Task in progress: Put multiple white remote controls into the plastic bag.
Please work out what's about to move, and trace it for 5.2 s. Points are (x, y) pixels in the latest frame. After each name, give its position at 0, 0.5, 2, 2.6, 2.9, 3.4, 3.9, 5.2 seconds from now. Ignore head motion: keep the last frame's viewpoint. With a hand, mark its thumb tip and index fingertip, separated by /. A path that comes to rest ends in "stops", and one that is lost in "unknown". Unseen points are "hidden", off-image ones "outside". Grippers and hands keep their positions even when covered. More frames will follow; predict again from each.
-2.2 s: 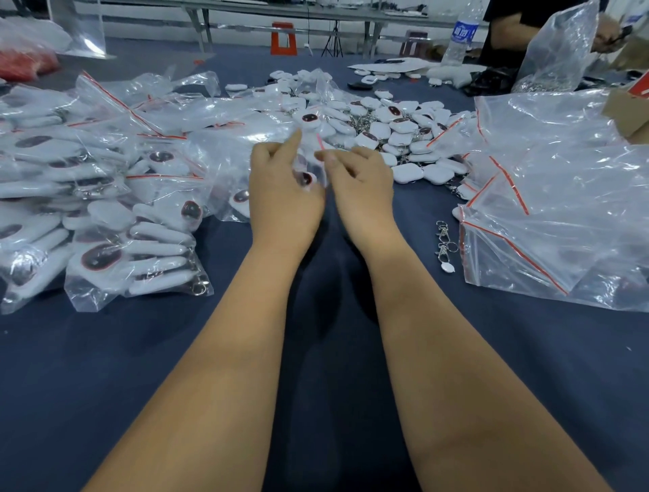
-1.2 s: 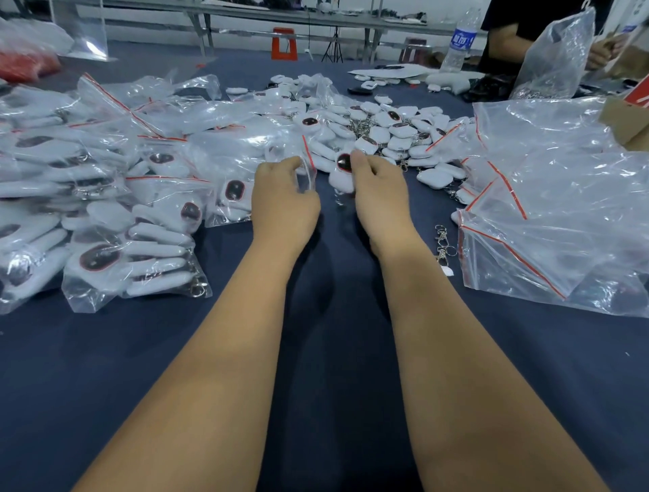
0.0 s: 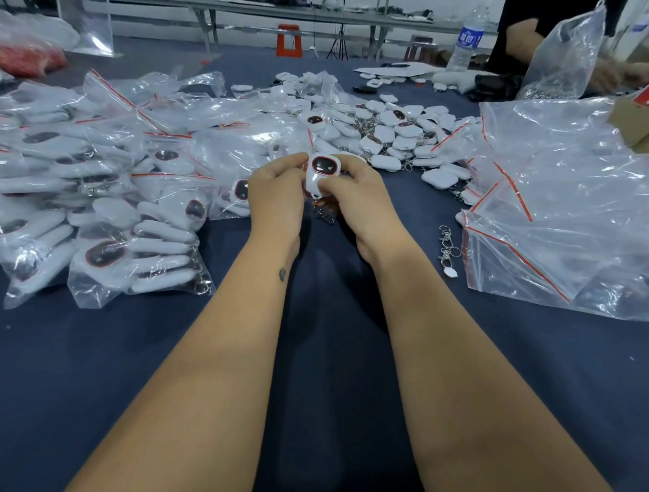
clear zip bag with white remotes: (256, 178) (256, 178) (266, 172) (267, 164) (260, 163) (270, 141) (270, 171) (262, 180)
white keychain remote: (322, 174) (329, 174) (362, 154) (333, 159) hidden hidden hidden hidden
white keychain remote: hidden hidden hidden hidden hidden hidden (365, 170) (346, 166)
empty clear zip bag with red stripe: (464, 144) (464, 144) (464, 144) (464, 144) (464, 144) (464, 144) (438, 136) (432, 162)
left hand: (301, 183)/(317, 155) (317, 178)/(324, 186) (312, 180)/(315, 159) (304, 151)/(310, 148) (308, 147)/(314, 145) (271, 156)/(259, 123) (297, 180)/(318, 169) (304, 165)/(319, 154)
right hand: (322, 187)/(316, 165) (330, 184)/(316, 162) (363, 153)/(366, 149) (326, 159)/(337, 159) (305, 177)/(288, 171) (397, 158)/(412, 145) (367, 177)/(370, 164) (339, 179)/(331, 174)

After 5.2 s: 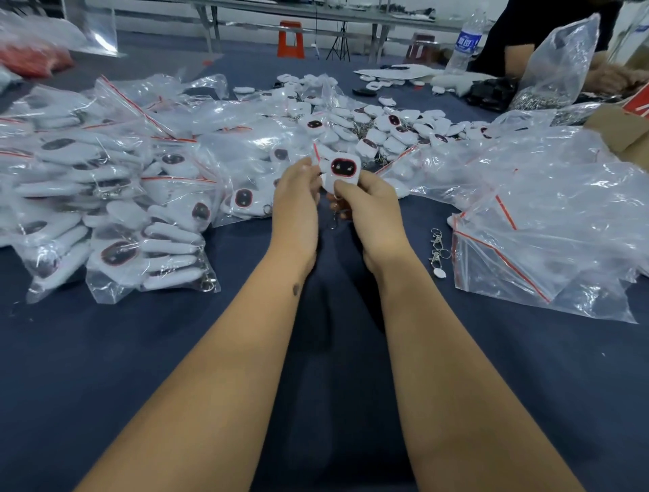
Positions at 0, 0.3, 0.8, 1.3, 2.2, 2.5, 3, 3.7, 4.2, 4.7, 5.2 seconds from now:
clear zip bag with white remotes: (259, 185) (259, 185) (259, 185) (259, 185) (269, 185) (264, 187) (298, 198) (351, 188) (299, 185) (267, 195) (268, 193)
white keychain remote: (343, 172) (333, 184) (336, 188) (336, 188) (365, 166) (325, 181) (311, 211) hidden hidden hidden hidden
left hand: (304, 170)/(318, 161) (327, 181)/(345, 170) (331, 186)/(351, 173) (330, 183)/(348, 175) (310, 193)/(314, 200) (320, 176)/(319, 178) (225, 154)/(235, 137) (299, 173)/(307, 174) (232, 159)/(228, 135) (302, 174)/(297, 162) (278, 183)/(279, 158)
right hand: (336, 185)/(329, 180) (328, 197)/(319, 196) (338, 183)/(325, 181) (334, 186)/(324, 182) (348, 168)/(357, 163) (320, 192)/(326, 201) (323, 180)/(319, 201) (406, 149)/(403, 146) (352, 161)/(343, 161) (372, 149)/(343, 165) (339, 190)/(334, 191)

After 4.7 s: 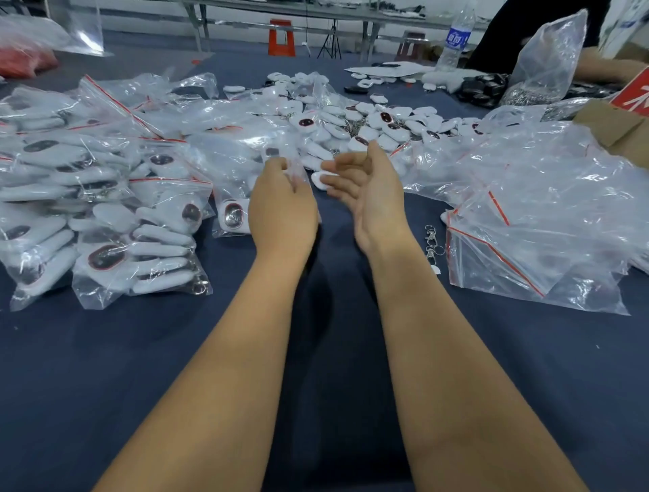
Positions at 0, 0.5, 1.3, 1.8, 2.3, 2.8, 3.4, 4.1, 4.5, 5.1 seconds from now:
clear zip bag with white remotes: (259, 195) (259, 193) (251, 198) (251, 198) (251, 198) (251, 198) (251, 198) (259, 195) (253, 193) (260, 181)
white keychain remote: (323, 180) (322, 184) (333, 171) (327, 182) (326, 187) (325, 188) (323, 190) (330, 163) hidden hidden
left hand: (293, 173)/(288, 161) (269, 183)/(269, 157) (311, 197)/(339, 176) (313, 182)/(321, 176) (316, 179)/(329, 177) (318, 182)/(322, 194) (314, 182)/(321, 192) (327, 185)/(325, 148) (323, 193)/(335, 141) (300, 168)/(297, 140)
right hand: (364, 146)/(335, 163) (331, 189)/(327, 190) (328, 187)/(325, 178) (326, 197)/(319, 188) (329, 183)/(320, 177) (326, 187)/(317, 180) (324, 192)/(313, 185) (326, 173)/(335, 165) (318, 180)/(306, 194) (323, 175)/(312, 161)

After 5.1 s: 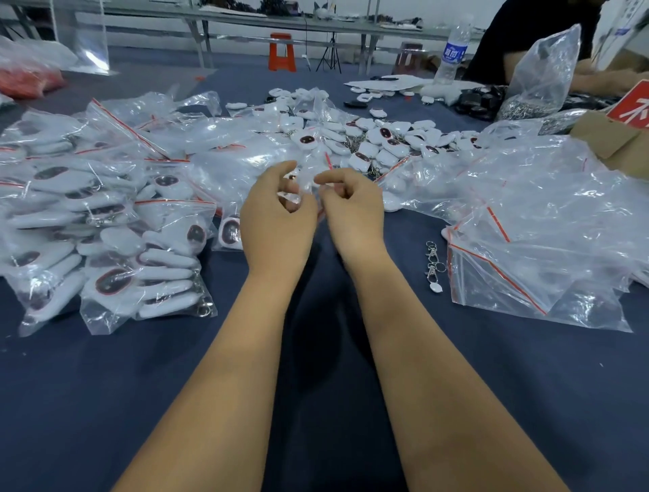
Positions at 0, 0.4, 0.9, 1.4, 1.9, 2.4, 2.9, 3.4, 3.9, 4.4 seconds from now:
clear zip bag with white remotes: (264, 203) (232, 170) (268, 220) (257, 210) (260, 222) (253, 220) stops
white keychain remote: hidden hidden hidden (367, 189) (361, 177) (327, 195) (322, 202) stops
white keychain remote: hidden hidden hidden (376, 182) (379, 191) (384, 203) stops
empty clear zip bag with red stripe: (418, 184) (418, 184) (474, 161) (463, 162) stops
left hand: (303, 189)/(299, 162) (203, 154)/(211, 148) (317, 213)/(319, 218) (286, 203)/(295, 184) (309, 213)/(327, 195) (310, 208)/(318, 219) (314, 202)/(326, 210) (314, 202)/(321, 213) stops
right hand: (325, 194)/(314, 182) (337, 199)/(332, 185) (409, 184)/(425, 168) (373, 198)/(374, 171) (359, 178)/(358, 191) (324, 211)/(325, 190) (320, 220)/(314, 195) (318, 219)/(314, 195) (323, 203)/(314, 196) (323, 202)/(315, 195)

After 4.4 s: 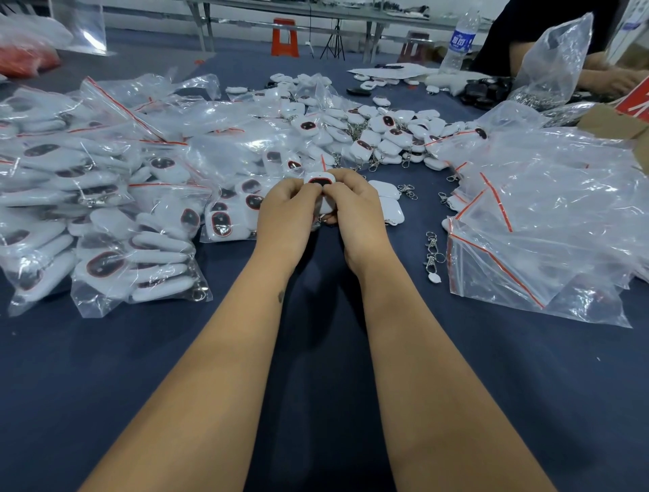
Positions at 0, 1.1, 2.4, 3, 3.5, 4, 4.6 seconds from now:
clear zip bag with white remotes: (250, 205) (250, 205) (267, 205) (300, 194) (317, 186) (288, 190) (264, 195)
white keychain remote: (320, 190) (318, 182) (311, 206) (333, 191) (343, 188) hidden hidden
white keychain remote: (384, 191) (384, 191) (384, 191) (384, 191) (384, 191) (384, 191) (345, 186)
left hand: (317, 187)/(319, 199) (314, 178)/(323, 182) (285, 156)/(307, 143) (235, 176)/(241, 158) (270, 191)/(270, 209) (208, 158)/(201, 133) (329, 192)/(315, 186)
right hand: (322, 188)/(314, 180) (316, 198)/(307, 173) (324, 194)/(320, 210) (354, 160)/(343, 130) (365, 150)/(359, 124) (324, 184)/(314, 166) (357, 187)/(340, 177)

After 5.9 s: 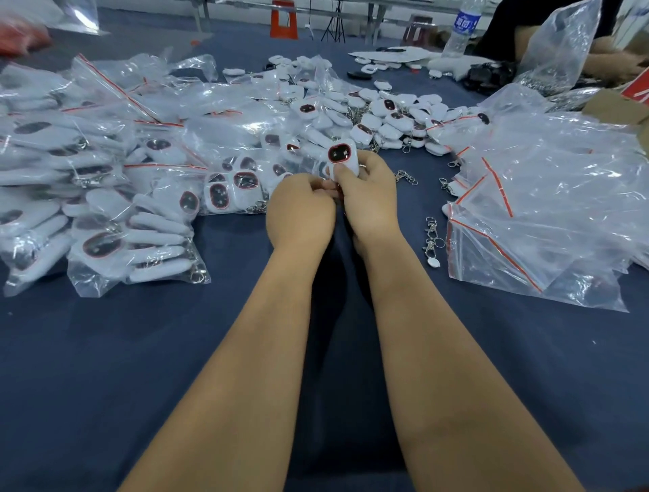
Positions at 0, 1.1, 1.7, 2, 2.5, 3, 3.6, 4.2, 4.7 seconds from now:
white keychain remote: (343, 159) (333, 170) (331, 171) (331, 173) (334, 175) (332, 174) (330, 178) (330, 174) (368, 149)
left hand: (316, 193)/(333, 190) (326, 169)/(343, 183) (321, 167)/(333, 186) (319, 169)/(327, 190) (320, 171)/(334, 189) (329, 176)/(335, 181) (324, 168)/(331, 181) (321, 182)/(321, 198) (323, 177)/(317, 160)
right hand: (337, 163)/(338, 159) (326, 186)/(327, 167) (328, 181)/(325, 165) (333, 175)/(324, 159) (333, 174)/(326, 160) (344, 169)/(325, 152) (336, 163)/(323, 164) (332, 176)/(325, 167) (357, 163)/(371, 150)

